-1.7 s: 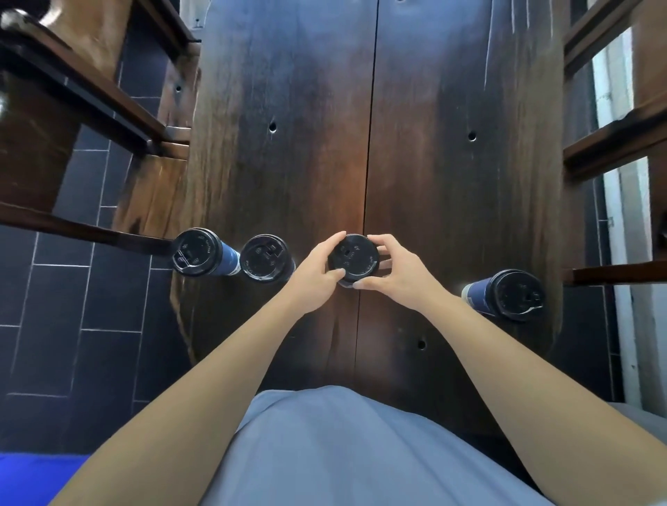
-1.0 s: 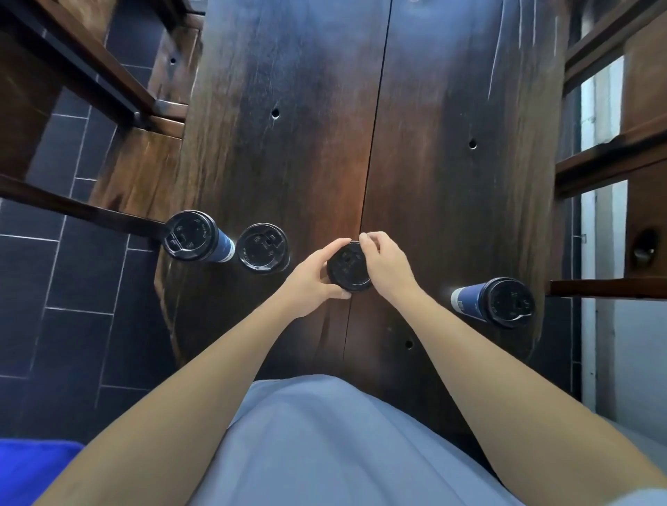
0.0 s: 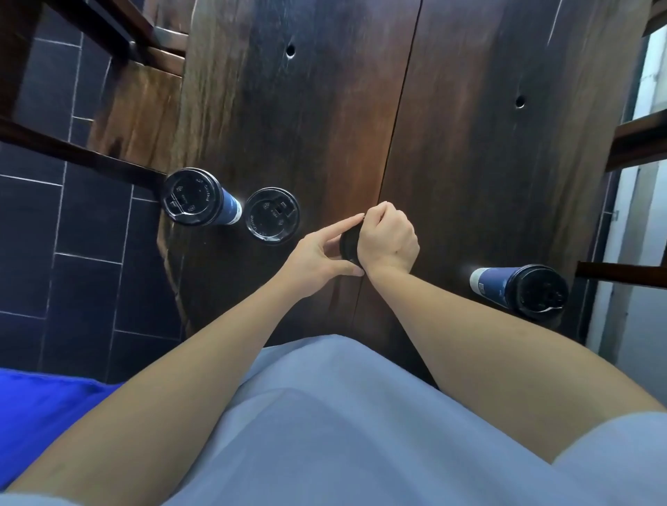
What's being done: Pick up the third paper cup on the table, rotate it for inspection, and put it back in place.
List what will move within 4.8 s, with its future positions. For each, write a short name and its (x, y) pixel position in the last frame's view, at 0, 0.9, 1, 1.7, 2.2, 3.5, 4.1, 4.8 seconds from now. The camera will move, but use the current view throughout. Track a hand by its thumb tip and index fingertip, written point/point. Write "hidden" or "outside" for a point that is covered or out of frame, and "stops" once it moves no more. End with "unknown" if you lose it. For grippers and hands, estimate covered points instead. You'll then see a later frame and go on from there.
blue paper cup with black lid: (350, 245) (373, 277) (374, 299) (408, 412) (368, 368) (369, 342) (371, 346) (373, 376)
left hand: (358, 272)/(359, 220) (376, 264)/(377, 225) (377, 263)/(378, 235) (330, 410)/(381, 346) (244, 412)/(268, 270) (244, 383)/(269, 253) (247, 402)/(269, 265) (269, 428)/(279, 388)
right hand: (383, 203)/(376, 217) (382, 268)/(391, 228) (382, 270)/(396, 240) (368, 389)/(371, 321) (463, 436)/(491, 324) (438, 375)/(495, 287) (434, 376)/(482, 302) (436, 414)/(474, 320)

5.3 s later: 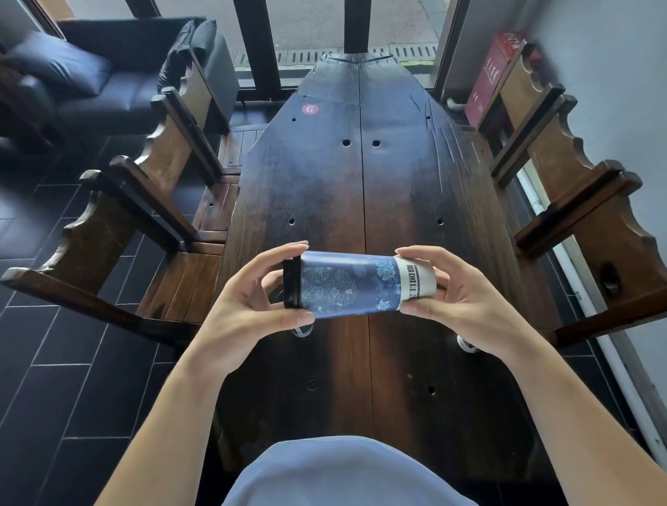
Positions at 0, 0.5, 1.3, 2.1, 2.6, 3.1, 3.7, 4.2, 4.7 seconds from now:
blue paper cup with black lid: (360, 284) (360, 276) (362, 272) (357, 275) (357, 278) (352, 280) (350, 295) (358, 302) (367, 318)
left hand: (312, 319)/(309, 250) (312, 318)/(301, 241) (310, 316)/(302, 235) (309, 312)/(307, 246) (311, 317)/(299, 240) (303, 273)/(289, 218) (341, 254)/(330, 236) (356, 261)/(336, 244) (372, 296)/(353, 266)
right hand: (407, 313)/(400, 256) (413, 304)/(409, 243) (411, 297)/(411, 241) (411, 298)/(410, 241) (411, 296)/(407, 249) (405, 312)/(392, 284) (346, 372)/(356, 309) (359, 333)/(363, 297) (390, 283)/(383, 258)

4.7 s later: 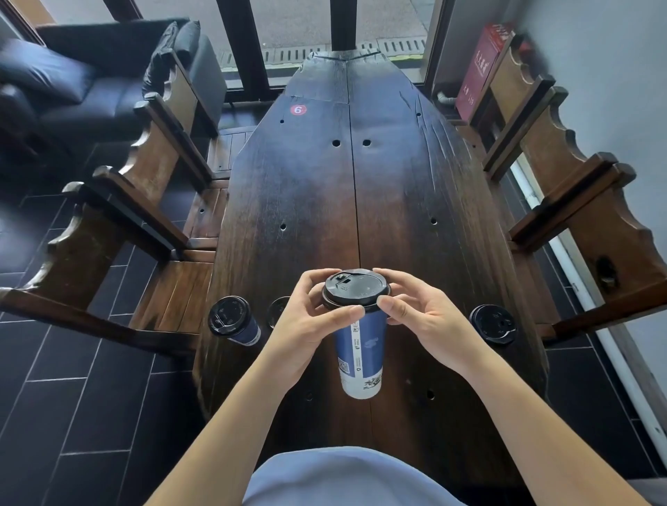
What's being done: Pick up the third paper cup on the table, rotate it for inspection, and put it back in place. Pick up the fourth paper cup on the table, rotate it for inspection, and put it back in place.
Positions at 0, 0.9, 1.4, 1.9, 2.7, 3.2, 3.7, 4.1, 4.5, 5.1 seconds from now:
blue paper cup with black lid: (359, 334) (358, 313) (354, 324) (350, 319) (345, 319) stops
blue paper cup with black lid: (491, 327) (491, 327) (491, 327) (491, 327) (483, 324) (435, 312) (402, 315) (408, 314) (397, 317) (397, 315)
left hand: (361, 313)/(342, 279) (351, 325)/(340, 290) (345, 332)/(338, 302) (347, 326)/(334, 296) (429, 323)/(427, 292) (437, 328)/(434, 291) (400, 330)/(396, 297) (404, 327)/(395, 295) (402, 327)/(387, 295) (402, 327)/(387, 295)
right hand: (380, 297)/(373, 269) (369, 321)/(362, 284) (363, 328)/(356, 295) (356, 321)/(354, 289) (472, 324)/(481, 291) (436, 329)/(435, 285) (407, 292)/(402, 289) (411, 277)/(415, 297) (407, 277)/(407, 297) (408, 279)/(408, 296)

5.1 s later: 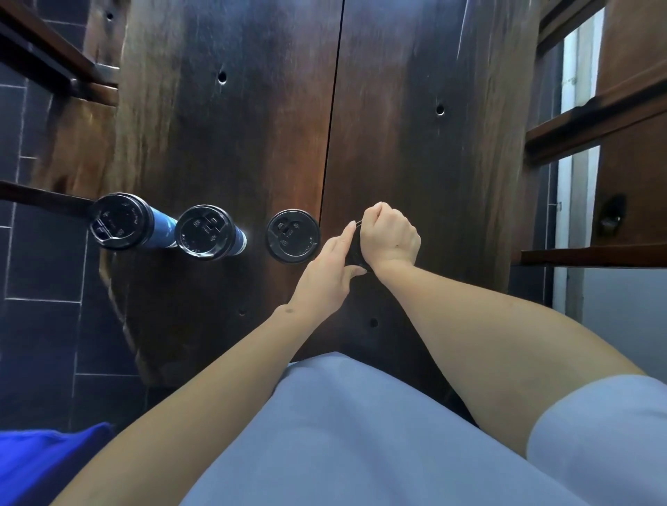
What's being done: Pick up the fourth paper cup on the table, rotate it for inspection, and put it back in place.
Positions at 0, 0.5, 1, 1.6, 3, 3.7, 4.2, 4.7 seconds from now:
blue paper cup with black lid: (357, 244) (375, 246) (395, 263) (472, 341) (485, 334) (478, 338) (482, 342) (482, 359)
left hand: (357, 266)/(349, 222) (355, 268)/(349, 223) (383, 264)/(373, 226) (424, 325)/(440, 278) (372, 350)/(379, 241) (380, 355)/(384, 248) (387, 366)/(373, 230) (392, 394)/(367, 236)
right hand: (381, 204)/(375, 226) (375, 280)/(379, 222) (397, 271)/(397, 218) (446, 306)/(427, 240) (539, 350)/(580, 272) (525, 351)/(569, 261) (522, 362)/(566, 268) (521, 375)/(568, 275)

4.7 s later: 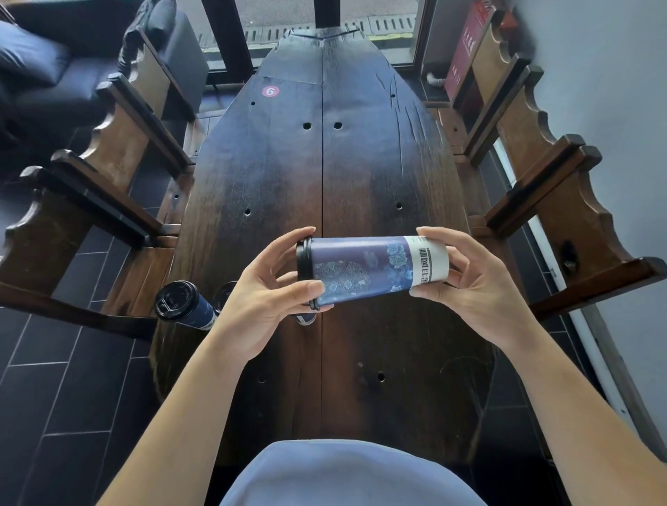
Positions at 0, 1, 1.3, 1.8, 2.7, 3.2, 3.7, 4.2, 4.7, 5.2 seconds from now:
blue paper cup with black lid: (372, 267) (367, 270) (365, 271) (371, 270) (372, 267) (371, 272) (368, 274) (367, 279) (367, 280) (361, 283)
left hand: (329, 290)/(314, 231) (315, 288)/(316, 238) (316, 297)/(315, 243) (320, 299)/(314, 236) (321, 297)/(317, 240) (321, 298)/(316, 241) (321, 281)/(316, 224) (351, 241)/(341, 211) (361, 245)/(352, 222) (364, 255)/(348, 223)
right hand: (418, 295)/(421, 233) (412, 296)/(409, 239) (411, 299)/(411, 237) (421, 296)/(417, 237) (419, 296)/(417, 241) (419, 292)/(413, 242) (417, 292)/(411, 262) (359, 348)/(362, 296) (338, 353)/(364, 293) (382, 242)/(379, 215)

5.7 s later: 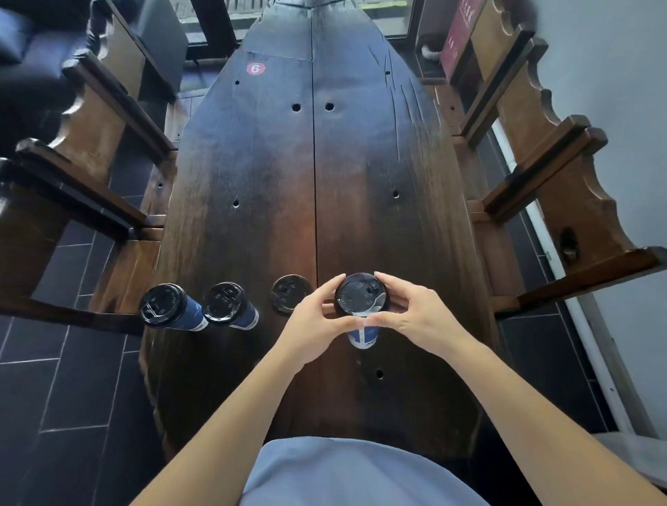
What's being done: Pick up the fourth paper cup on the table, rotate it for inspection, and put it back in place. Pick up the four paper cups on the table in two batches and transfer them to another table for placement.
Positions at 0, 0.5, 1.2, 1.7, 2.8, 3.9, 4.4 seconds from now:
blue paper cup with black lid: (362, 308) (362, 292) stops
blue paper cup with black lid: (173, 309) (173, 309) (173, 309) (173, 309) (173, 309) (181, 282) (192, 277)
blue paper cup with black lid: (231, 306) (231, 306) (231, 306) (231, 306) (231, 306) (221, 280) (216, 271)
left hand: (366, 316)/(348, 275) (355, 310)/(346, 273) (355, 308)/(351, 276) (351, 327)/(331, 282) (142, 364)/(132, 332) (179, 291)/(167, 266) (194, 270)/(179, 244)
right hand: (366, 318)/(375, 274) (371, 310)/(371, 271) (370, 306)/(373, 272) (395, 303)/(412, 271) (199, 367)/(213, 331) (219, 296)/(233, 262) (211, 274)/(230, 241)

